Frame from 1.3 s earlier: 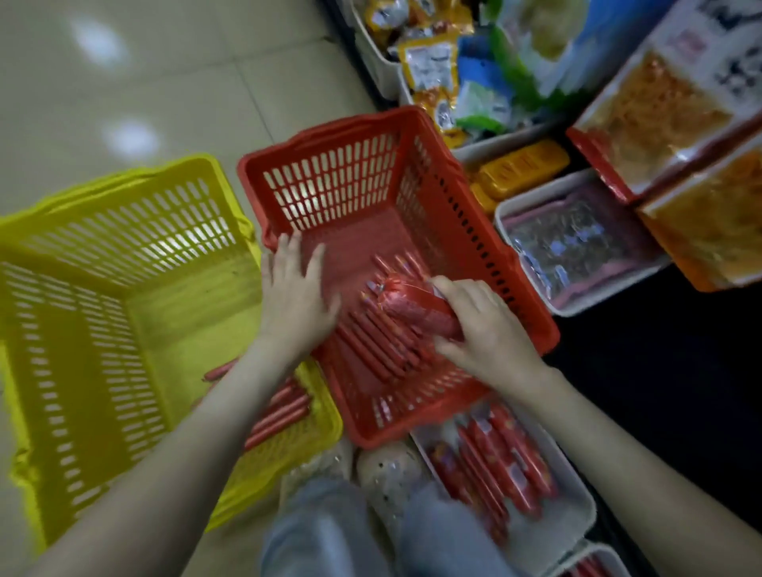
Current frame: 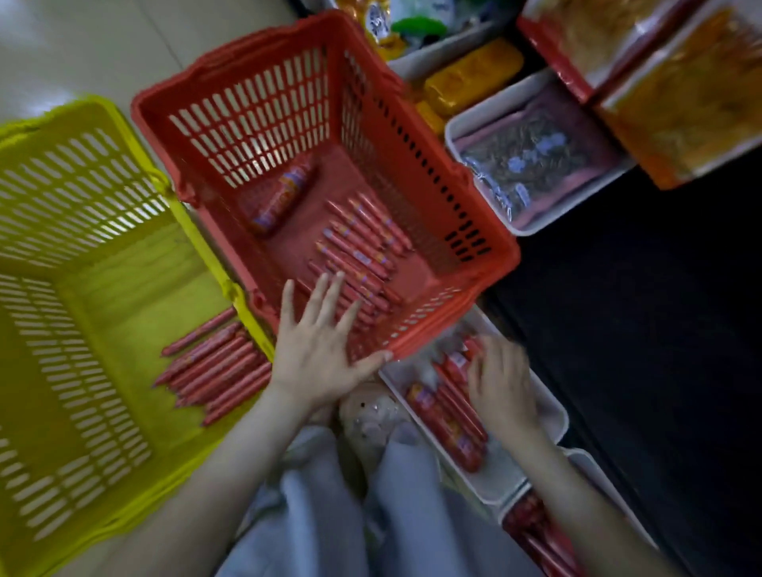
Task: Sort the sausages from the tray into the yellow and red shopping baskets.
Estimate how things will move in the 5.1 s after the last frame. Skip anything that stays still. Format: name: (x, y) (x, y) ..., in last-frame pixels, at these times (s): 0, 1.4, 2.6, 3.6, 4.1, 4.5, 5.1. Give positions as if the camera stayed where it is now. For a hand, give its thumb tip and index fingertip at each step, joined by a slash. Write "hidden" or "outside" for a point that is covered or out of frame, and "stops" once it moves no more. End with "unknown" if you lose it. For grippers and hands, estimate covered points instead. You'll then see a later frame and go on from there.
thick red sausage: (467, 381) (335, 202) (298, 200) stops
thick red sausage: (476, 352) (476, 352) (489, 369) (463, 256) (307, 218) (311, 227) (311, 227)
left hand: (389, 354)/(355, 307) (251, 254)/(240, 247) (390, 396)/(367, 353) (352, 308)/(324, 295) (258, 264)/(258, 264) (257, 265)/(258, 270) (315, 338)/(299, 336)
right hand: (480, 356)/(480, 338) (359, 230)/(330, 170) (490, 372)/(496, 356) (467, 279)/(481, 228) (298, 224)/(286, 213) (353, 230)/(344, 201) (430, 415)/(429, 383)

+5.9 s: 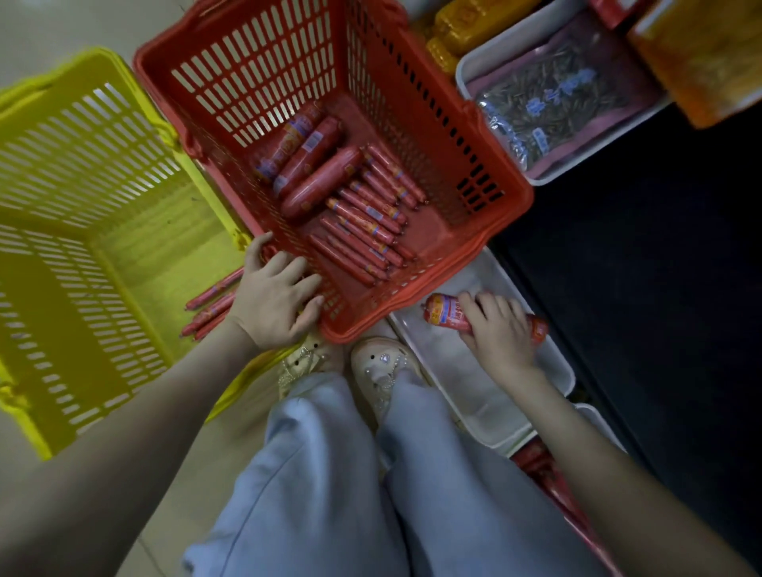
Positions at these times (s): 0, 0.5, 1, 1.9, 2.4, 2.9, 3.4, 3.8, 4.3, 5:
thick red sausage: (482, 318) (360, 184) (296, 157) (307, 158) stops
bunch of three thin sausages: (470, 344) (470, 344) (470, 344) (488, 326) (478, 321) (509, 259) (326, 230) (218, 216) (231, 313) hidden
left hand: (322, 290)/(308, 285) (276, 223)/(269, 219) (268, 217)/(273, 218) (402, 322)/(406, 273) (406, 315)/(407, 273) (462, 291)/(452, 293) (334, 275)/(341, 284) (158, 260)/(150, 245) (208, 341)/(195, 312) (196, 262)/(165, 193)
right hand: (466, 342)/(465, 299) (368, 213)/(327, 173) (301, 174)/(274, 144) (484, 360)/(508, 311) (475, 339)/(482, 324) (485, 269)/(469, 246) (307, 238)/(297, 247) (221, 243)/(209, 228) (232, 344)/(211, 317) (228, 275)/(217, 202)

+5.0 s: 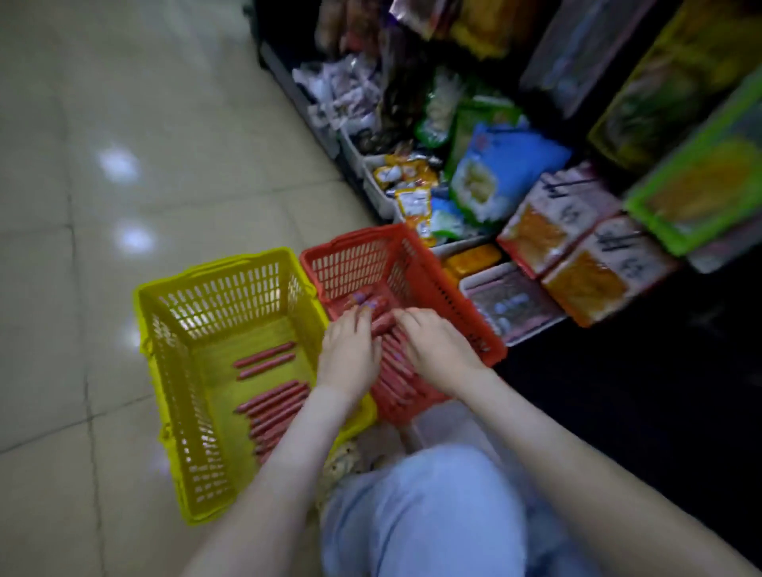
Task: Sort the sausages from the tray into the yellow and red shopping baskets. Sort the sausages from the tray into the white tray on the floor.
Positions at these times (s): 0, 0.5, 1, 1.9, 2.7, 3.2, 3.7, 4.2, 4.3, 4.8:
thick red sausage: hidden hidden hidden hidden (539, 563) (537, 557) (575, 547) (684, 473) (674, 444) (439, 328)
small bunch of thin sausages: hidden hidden hidden hidden hidden outside outside outside outside (525, 334)
left hand: (375, 340)/(363, 311) (591, 414)/(585, 368) outside/(649, 539) outside outside/(512, 548) (526, 573)/(513, 544) (554, 573)/(542, 541) (661, 516)/(628, 466) (652, 493)/(615, 441) (436, 396)/(398, 367)
right hand: (404, 342)/(396, 316) (610, 413)/(611, 358) outside/(708, 567) outside outside outside outside outside/(728, 536) (729, 553)/(723, 509) (503, 349)/(499, 321)

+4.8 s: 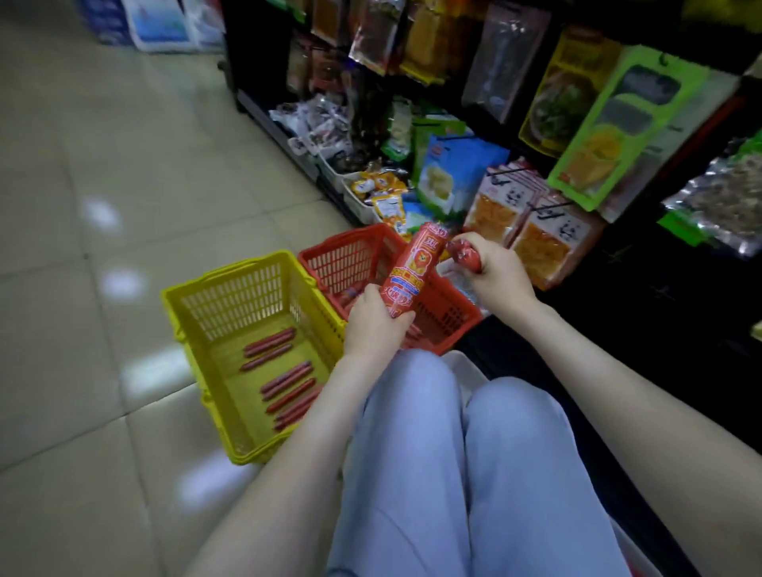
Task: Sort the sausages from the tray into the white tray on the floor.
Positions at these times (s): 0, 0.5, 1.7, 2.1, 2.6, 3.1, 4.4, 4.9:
thick red sausage: (412, 269) (365, 271) (374, 323) stops
small bunch of thin sausages: (467, 255) (420, 281) (334, 299) (325, 301) (293, 339) (305, 393) hidden hidden
left hand: (413, 310)/(385, 297) (363, 291)/(343, 283) (346, 310)/(349, 309) (337, 311)/(340, 310) (298, 353)/(292, 353) (307, 396)/(297, 377) (575, 424)/(573, 412) (535, 475)/(539, 475)
right hand: (454, 268)/(449, 249) (407, 272)/(406, 265) (374, 296)/(378, 302) (372, 362)/(372, 346) (327, 327)/(324, 301) (329, 327)/(325, 304) (640, 490)/(641, 467) (548, 535)/(559, 503)

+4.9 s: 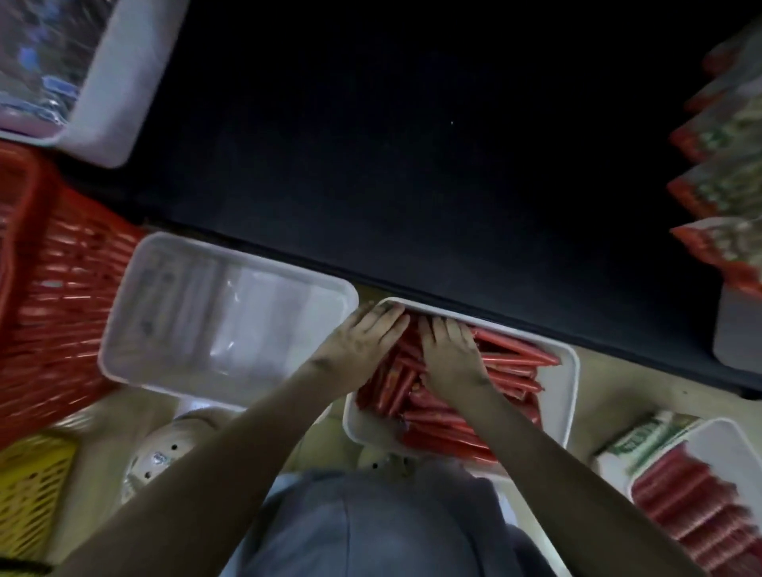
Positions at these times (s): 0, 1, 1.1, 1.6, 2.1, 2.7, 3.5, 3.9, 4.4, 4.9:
bunch of four thin sausages: (435, 345) (500, 302) (507, 277) hidden hidden hidden outside outside outside outside
left hand: (374, 350)/(389, 326) (492, 361)/(470, 315) (509, 357)/(476, 312) unknown
right hand: (429, 392)/(432, 333) (449, 312)/(449, 323) (451, 294)/(446, 305) unknown

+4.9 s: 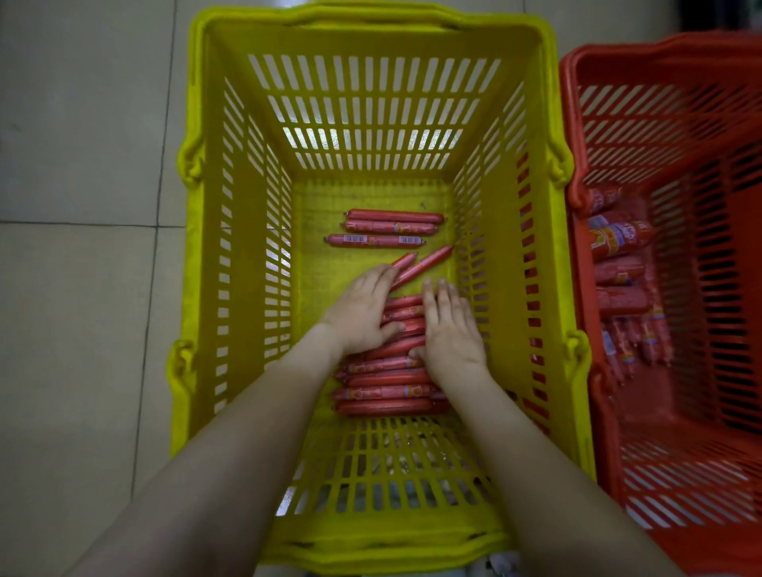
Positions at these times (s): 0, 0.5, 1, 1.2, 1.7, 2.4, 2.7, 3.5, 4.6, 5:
bunch of four thin sausages: (402, 303) (390, 296) (374, 295) (376, 296) (367, 305) stops
left hand: (404, 326)/(392, 264) (371, 322)/(374, 283) (358, 309)/(364, 303) (380, 315)/(370, 274) (582, 345)/(555, 287) outside outside outside unknown
right hand: (409, 343)/(432, 275) (415, 296)/(409, 250) (395, 307)/(380, 278) (396, 307)/(394, 265) (634, 356)/(628, 314) outside outside outside unknown

